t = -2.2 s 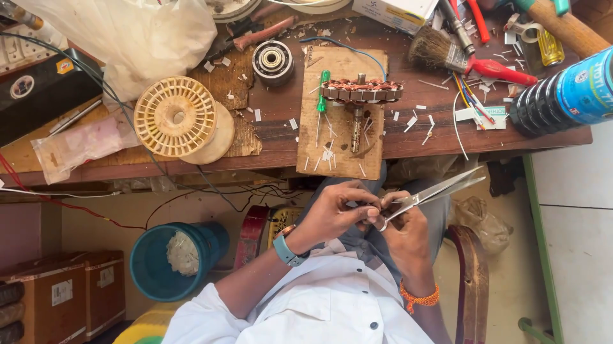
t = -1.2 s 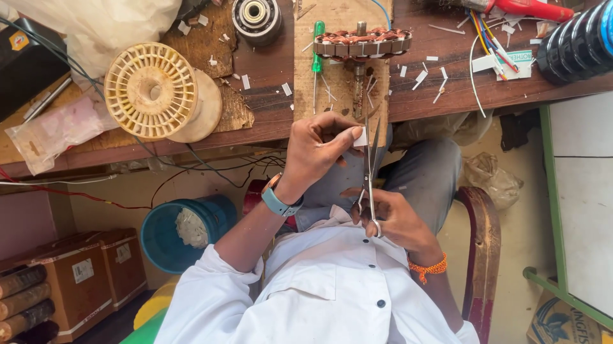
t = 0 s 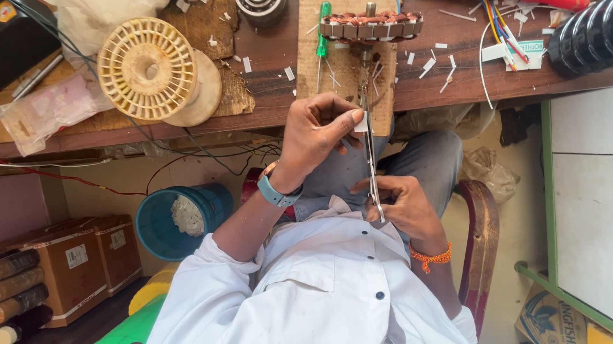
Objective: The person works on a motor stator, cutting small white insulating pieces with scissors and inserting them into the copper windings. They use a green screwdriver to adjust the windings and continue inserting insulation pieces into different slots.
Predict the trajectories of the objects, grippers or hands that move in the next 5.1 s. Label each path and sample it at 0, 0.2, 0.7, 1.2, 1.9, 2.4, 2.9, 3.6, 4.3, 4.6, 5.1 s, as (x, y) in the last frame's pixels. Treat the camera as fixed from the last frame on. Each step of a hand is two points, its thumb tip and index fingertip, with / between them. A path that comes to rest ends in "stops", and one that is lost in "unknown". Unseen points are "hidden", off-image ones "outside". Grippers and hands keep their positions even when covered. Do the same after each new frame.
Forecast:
metal scissors: (370, 158) (386, 160) (378, 148) (347, 165) (348, 154) (391, 130) (422, 54) (409, 70) stops
small white insulating paper piece: (361, 122) (372, 118) (330, 130) (335, 130) (332, 121) (321, 98) (310, 114) (340, 144) (339, 130) (345, 124) (349, 125)
left hand: (357, 114)/(359, 116) (369, 108)/(370, 110) (326, 130)/(335, 114) (327, 127)/(332, 125) (329, 118)/(332, 119) (314, 98)/(319, 94) (305, 118)/(305, 108) (335, 142)/(335, 138) (333, 131)/(329, 128) (344, 129)/(344, 118) (339, 131)/(343, 121)
right hand: (361, 218)/(356, 191) (378, 215)/(376, 199) (351, 202)/(351, 173) (340, 222)/(334, 189) (340, 209)/(339, 183) (381, 175)/(373, 156) (438, 66)/(444, 51) (342, 141)/(346, 134) (345, 128)/(345, 120) (356, 126)/(353, 120) (355, 124)/(359, 117)

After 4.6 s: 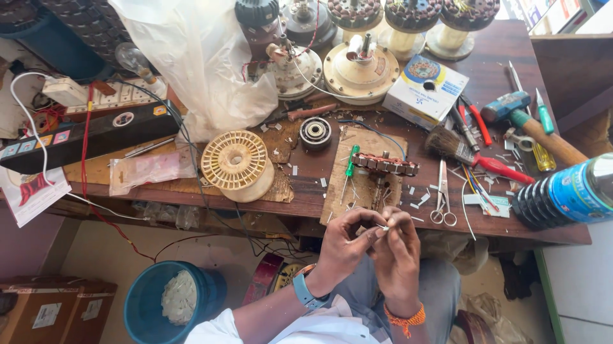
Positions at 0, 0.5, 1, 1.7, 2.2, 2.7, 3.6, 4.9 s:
small white insulating paper piece: (384, 228) (388, 230) hidden hidden hidden (382, 242) (424, 310) (389, 188)
left hand: (384, 232)/(385, 223) (380, 233)/(385, 224) (378, 243)/(377, 240) (371, 241)/(374, 230) (377, 240)/(377, 232) (374, 265)/(377, 253) (382, 183)/(398, 148) (388, 177)/(392, 141)
right hand: (395, 232)/(391, 227) (392, 231)/(397, 226) (377, 243)/(390, 241) (378, 241)/(381, 233) (378, 239)/(380, 232) (391, 257)/(386, 258) (428, 313)/(428, 309) (389, 186)/(394, 187)

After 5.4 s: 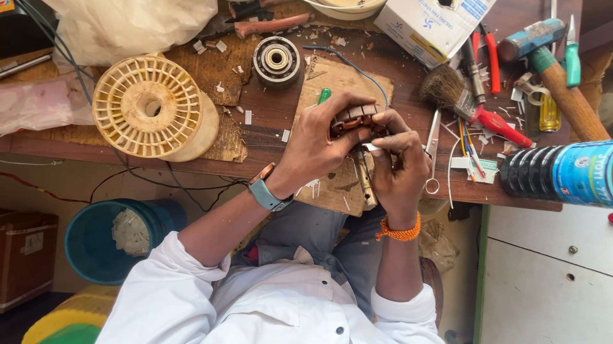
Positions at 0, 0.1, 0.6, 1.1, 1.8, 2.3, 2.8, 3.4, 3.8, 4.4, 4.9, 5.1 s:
small white insulating paper piece: (370, 147) (371, 151) (395, 159) (390, 135) (388, 143) (400, 146) (391, 148) (386, 156) (383, 161) (368, 174) (374, 169) hidden
motor stator with copper windings: (358, 120) (356, 125) (368, 134) (371, 137) (371, 141) (383, 141) (379, 144) (384, 140) (372, 155) (361, 168) (361, 167) (369, 170)
left hand: (366, 131)/(372, 102) (365, 134)/(373, 104) (381, 139)/(392, 115) (382, 144)/(395, 121) (385, 155)/(398, 130) (388, 148)/(397, 123) (381, 150)/(395, 128) (389, 150)/(397, 128) (377, 162)/(392, 137) (368, 180)/(357, 143) (372, 175)/(359, 149) (379, 183)/(372, 151)
right hand: (370, 141)/(381, 141) (370, 145)/(380, 146) (396, 153)/(406, 156) (395, 141)/(399, 137) (398, 148)/(401, 141) (406, 150)/(411, 143) (399, 156)/(402, 148) (404, 155)/(399, 146) (382, 161)/(405, 146) (364, 178)/(379, 147) (366, 176)/(380, 153) (380, 180)/(393, 153)

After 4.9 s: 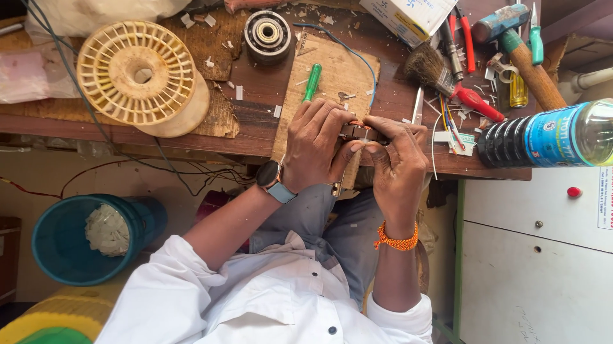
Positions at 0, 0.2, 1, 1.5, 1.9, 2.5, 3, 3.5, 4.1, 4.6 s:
motor stator with copper windings: (354, 132) (362, 136) (357, 146) (350, 149) (349, 145) (355, 130) (345, 118) (346, 117) (349, 118) (349, 121)
green screwdriver: (310, 93) (310, 93) (310, 93) (310, 93) (310, 93) (310, 93) (310, 93) (388, 118) (390, 128) (507, 160)
left hand: (365, 141)/(351, 117) (371, 149)/(363, 118) (360, 168)/(353, 142) (340, 171)/(349, 144) (336, 171)/(348, 145) (343, 152)/(354, 124) (339, 146)/(351, 104) (339, 146)/(351, 109) (343, 147)/(352, 112) (356, 148)/(367, 112)
right hand: (360, 142)/(372, 120) (372, 145)/(383, 122) (364, 160)/(371, 143) (352, 171)/(367, 148) (351, 170)/(366, 150) (407, 146)/(403, 137) (342, 77)/(334, 57) (430, 45)/(427, 49) (400, 125)/(389, 118) (487, 170)/(509, 152)

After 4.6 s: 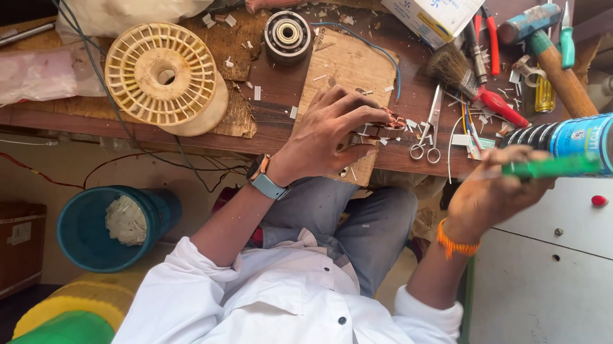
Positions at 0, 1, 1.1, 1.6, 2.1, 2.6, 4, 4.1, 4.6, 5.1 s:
green screwdriver: (532, 169) (422, 163) (421, 162) (428, 166) (431, 173) (436, 183) (421, 124) (427, 131) (432, 164) (413, 164)
left hand: (374, 151)/(387, 116) (382, 151)/(396, 117) (382, 150)/(397, 114) (383, 148)/(393, 121) (382, 150)/(392, 120) (377, 148)/(395, 116) (368, 142)/(379, 113) (363, 140)/(375, 112) (361, 144)/(376, 115) (368, 143)/(385, 115)
right hand: (510, 178)/(534, 161) (403, 164)/(417, 152) (405, 163)/(413, 147) (422, 170)/(420, 151) (418, 170)/(420, 156) (425, 178)/(430, 161) (398, 121)/(396, 113) (415, 128)/(406, 117) (424, 164)/(423, 152) (394, 160)/(398, 148)

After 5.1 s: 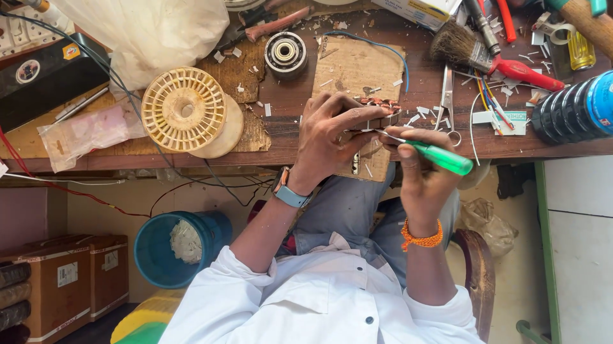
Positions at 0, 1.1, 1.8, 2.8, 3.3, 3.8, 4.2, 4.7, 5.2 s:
motor stator with copper windings: (367, 117) (346, 117) (355, 118) (366, 117) (359, 117) (359, 115) (357, 120) (352, 118) (351, 120)
green screwdriver: (423, 150) (411, 140) (433, 120) (424, 103) (418, 123) (435, 140) (418, 136) (411, 140) (433, 153)
left hand: (376, 137)/(385, 107) (364, 134)/(368, 102) (371, 140)/(370, 107) (378, 141)/(384, 109) (371, 141)/(374, 107) (368, 137)/(358, 102) (374, 141)/(377, 106) (367, 137)/(365, 109) (367, 140)/(365, 114)
right hand: (402, 148)/(408, 136) (394, 140)/(393, 131) (424, 121)/(423, 113) (399, 111)/(406, 92) (396, 126)/(403, 107) (424, 144)/(432, 126) (399, 138)/(404, 126) (403, 142)/(404, 128) (413, 149)/(419, 135)

